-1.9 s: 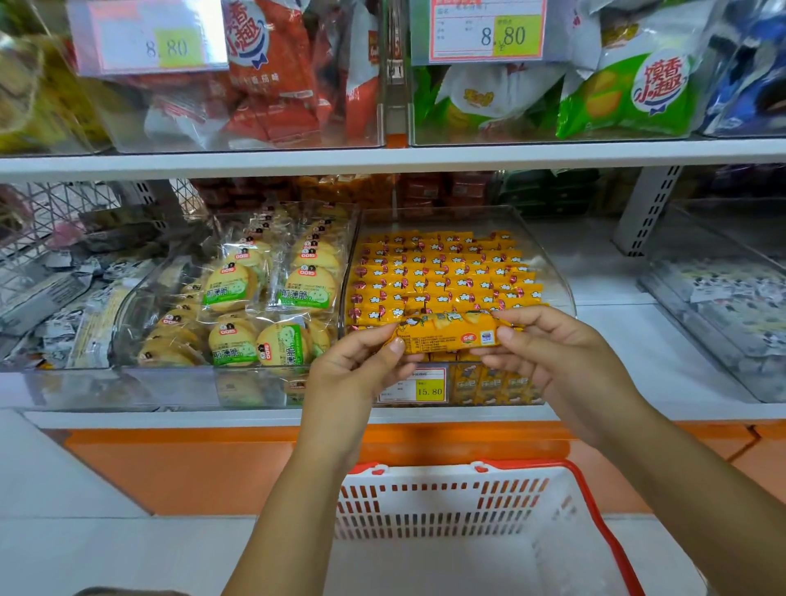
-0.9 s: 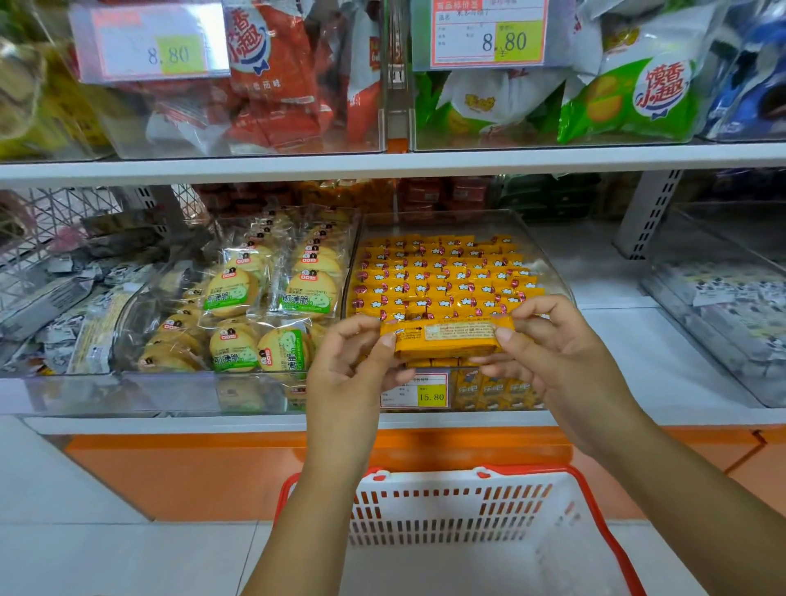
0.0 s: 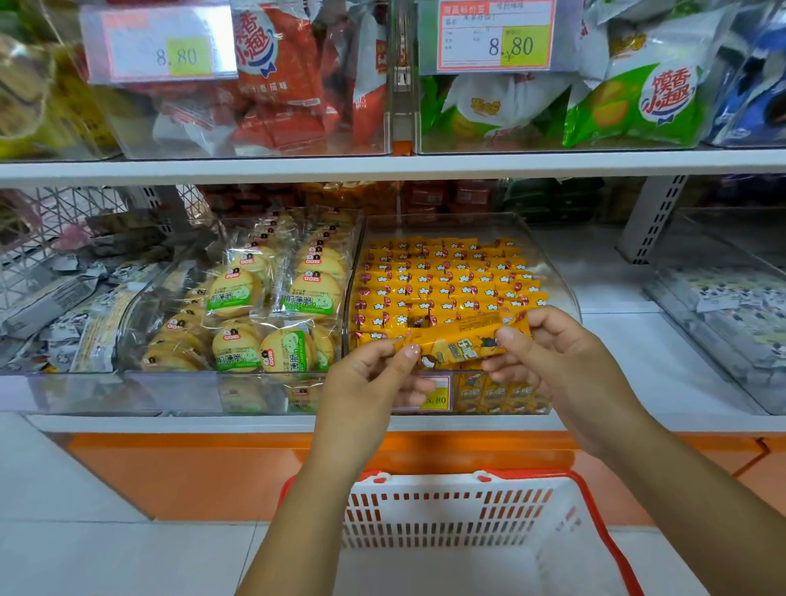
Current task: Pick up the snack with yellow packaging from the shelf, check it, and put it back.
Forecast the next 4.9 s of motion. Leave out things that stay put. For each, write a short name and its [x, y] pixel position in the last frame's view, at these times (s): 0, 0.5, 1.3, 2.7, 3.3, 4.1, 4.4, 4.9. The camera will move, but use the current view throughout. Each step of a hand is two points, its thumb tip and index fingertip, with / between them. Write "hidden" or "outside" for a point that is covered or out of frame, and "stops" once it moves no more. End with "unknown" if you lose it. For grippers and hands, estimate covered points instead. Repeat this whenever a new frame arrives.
yellow wrapped snack bar: [462, 340] [481, 284] [430, 309] hidden hidden hidden hidden hidden
left hand: [410, 349]/[417, 349] [439, 334]/[412, 296] [446, 349]/[426, 298] [410, 345]/[420, 307] [400, 324]/[392, 318] [397, 338]/[406, 316] [397, 337]/[403, 326] [393, 325]/[387, 310]
right hand: [503, 334]/[496, 327] [500, 277]/[508, 261] [435, 318]/[436, 315] [521, 330]/[502, 312] [511, 322]/[524, 314] [518, 330]/[500, 310] [512, 331]/[503, 316] [507, 327]/[505, 320]

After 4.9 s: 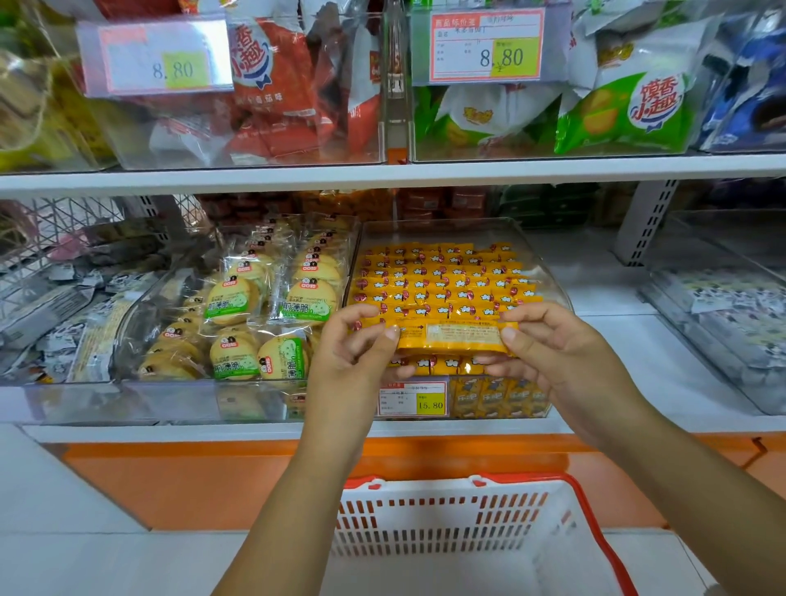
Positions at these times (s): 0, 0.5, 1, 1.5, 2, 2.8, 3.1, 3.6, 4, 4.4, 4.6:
yellow wrapped snack bar: [450, 337] [454, 336] [461, 326] [507, 279] [441, 320] hidden hidden hidden hidden hidden hidden
yellow wrapped snack bar: hidden hidden hidden hidden hidden [474, 306] [478, 315] [469, 335] [466, 327] stops
left hand: [390, 331]/[384, 316] [401, 347]/[402, 322] [416, 354]/[417, 323] [445, 346]/[434, 310] [442, 352]/[427, 323] [457, 340]/[440, 296] [443, 327]/[437, 301] [425, 346]/[423, 320] [410, 341]/[419, 311] [400, 324]/[415, 337] [403, 324]/[400, 317]
right hand: [503, 332]/[501, 325] [506, 341]/[495, 320] [503, 336]/[501, 310] [532, 269]/[530, 256] [435, 321]/[432, 321] [490, 288]/[482, 293] [534, 309]/[534, 311] [510, 334]/[508, 319] [518, 334]/[501, 316] [517, 325]/[524, 336] [517, 324]/[527, 314]

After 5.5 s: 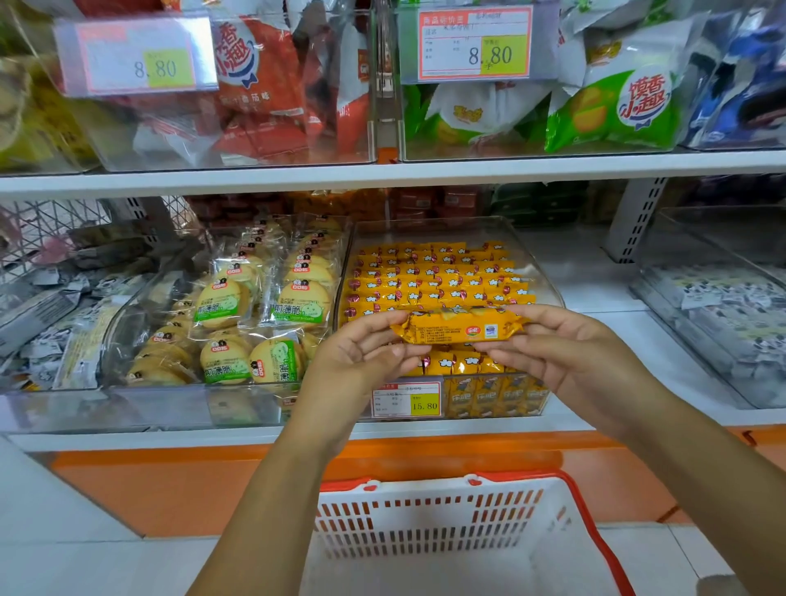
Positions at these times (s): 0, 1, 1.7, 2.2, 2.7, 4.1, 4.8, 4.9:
yellow wrapped snack bar: [458, 326] [460, 329] [472, 330] [509, 275] [455, 318] hidden hidden hidden
yellow wrapped snack bar: hidden hidden hidden hidden hidden [479, 337] [472, 321] [472, 325]
left hand: [401, 346]/[406, 314] [412, 341]/[410, 318] [422, 343]/[426, 320] [448, 337]/[444, 313] [440, 338]/[441, 325] [444, 352]/[431, 330] [421, 352]/[421, 310] [413, 341]/[419, 315]
right hand: [516, 339]/[495, 308] [505, 335]/[500, 316] [510, 323]/[505, 319] [528, 262]/[539, 251] [459, 315]/[454, 324] [520, 333]/[525, 323] [527, 335]/[507, 307] [529, 340]/[512, 312]

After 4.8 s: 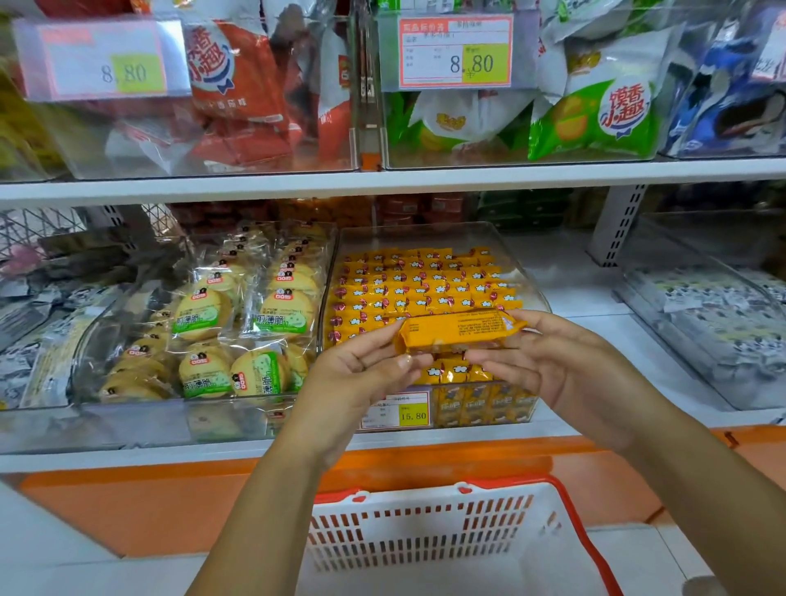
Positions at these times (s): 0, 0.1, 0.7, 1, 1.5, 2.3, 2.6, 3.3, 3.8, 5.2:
yellow wrapped snack bar: [458, 329] [459, 334] [454, 336] [456, 340] [456, 333] [448, 343] [451, 342] [474, 337] [488, 299] hidden
left hand: [408, 362]/[407, 319] [400, 351]/[405, 324] [395, 334]/[403, 332] [404, 354]/[403, 332] [397, 356]/[399, 323] [389, 335]/[400, 323] [400, 348]/[401, 318] [426, 344]/[427, 326] [450, 328]/[446, 316] [479, 340]/[465, 301]
right hand: [513, 344]/[494, 315] [516, 350]/[498, 320] [508, 334]/[509, 328] [505, 349]/[497, 326] [514, 348]/[490, 314] [502, 337]/[501, 331] [495, 347]/[490, 328] [511, 321]/[509, 322] [492, 288]/[493, 272] [537, 278]/[525, 272]

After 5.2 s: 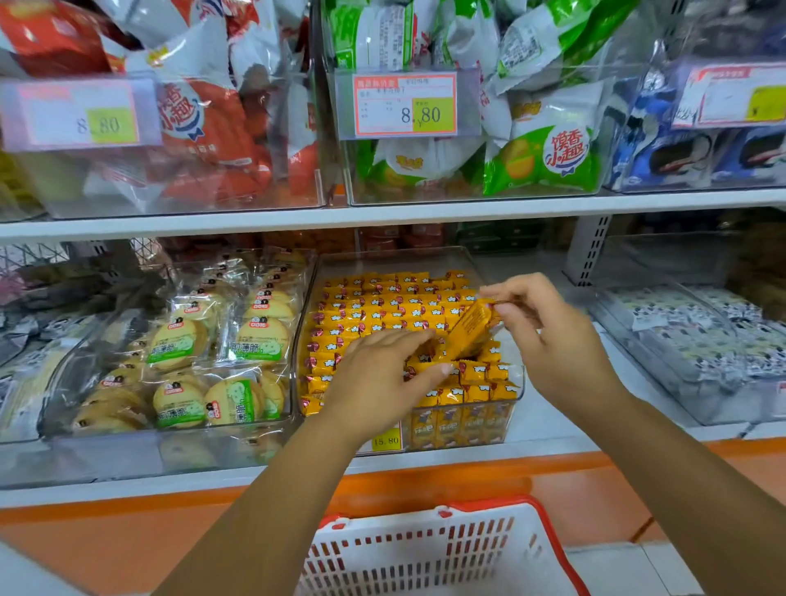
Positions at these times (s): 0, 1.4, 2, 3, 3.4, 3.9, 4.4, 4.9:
yellow wrapped snack bar: [468, 331] [420, 360] [414, 359] [420, 355] [419, 362] [422, 365] [432, 359] [498, 304]
left hand: [448, 364]/[437, 325] [359, 375]/[372, 346] [355, 353]/[349, 346] [367, 377]/[365, 355] [361, 365]/[357, 371] [373, 374]/[373, 355] [398, 380]/[397, 364] [443, 344]/[434, 318]
right hand: [499, 304]/[486, 299] [473, 352]/[458, 347] [465, 352]/[480, 343] [474, 359]/[456, 336] [466, 354]/[466, 355] [466, 363]/[457, 344] [470, 351]/[472, 344] [513, 296]/[524, 284]

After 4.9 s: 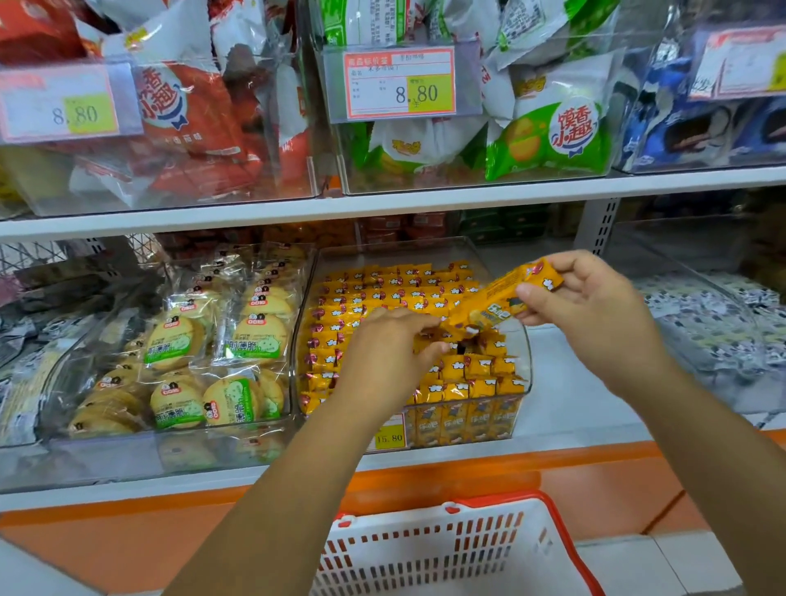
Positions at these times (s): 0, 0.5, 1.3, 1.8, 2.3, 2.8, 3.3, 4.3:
yellow wrapped snack bar: [504, 295] [472, 335] [470, 348] hidden hidden hidden hidden hidden
yellow wrapped snack bar: hidden hidden [494, 346] [501, 302] [441, 346] [431, 352] stops
left hand: [447, 337]/[437, 310] [437, 340]/[444, 330] [465, 342]/[462, 330] [476, 340]/[477, 292] [417, 367]/[411, 327] [376, 366]/[389, 334] [371, 357]/[394, 345] [372, 359]/[378, 344]
right hand: [519, 286]/[530, 273] [472, 327]/[461, 313] [487, 342]/[482, 340] [539, 284]/[529, 276] [488, 344]/[489, 334] [481, 348]/[470, 341] [483, 342]/[489, 351] [485, 346]/[465, 338]

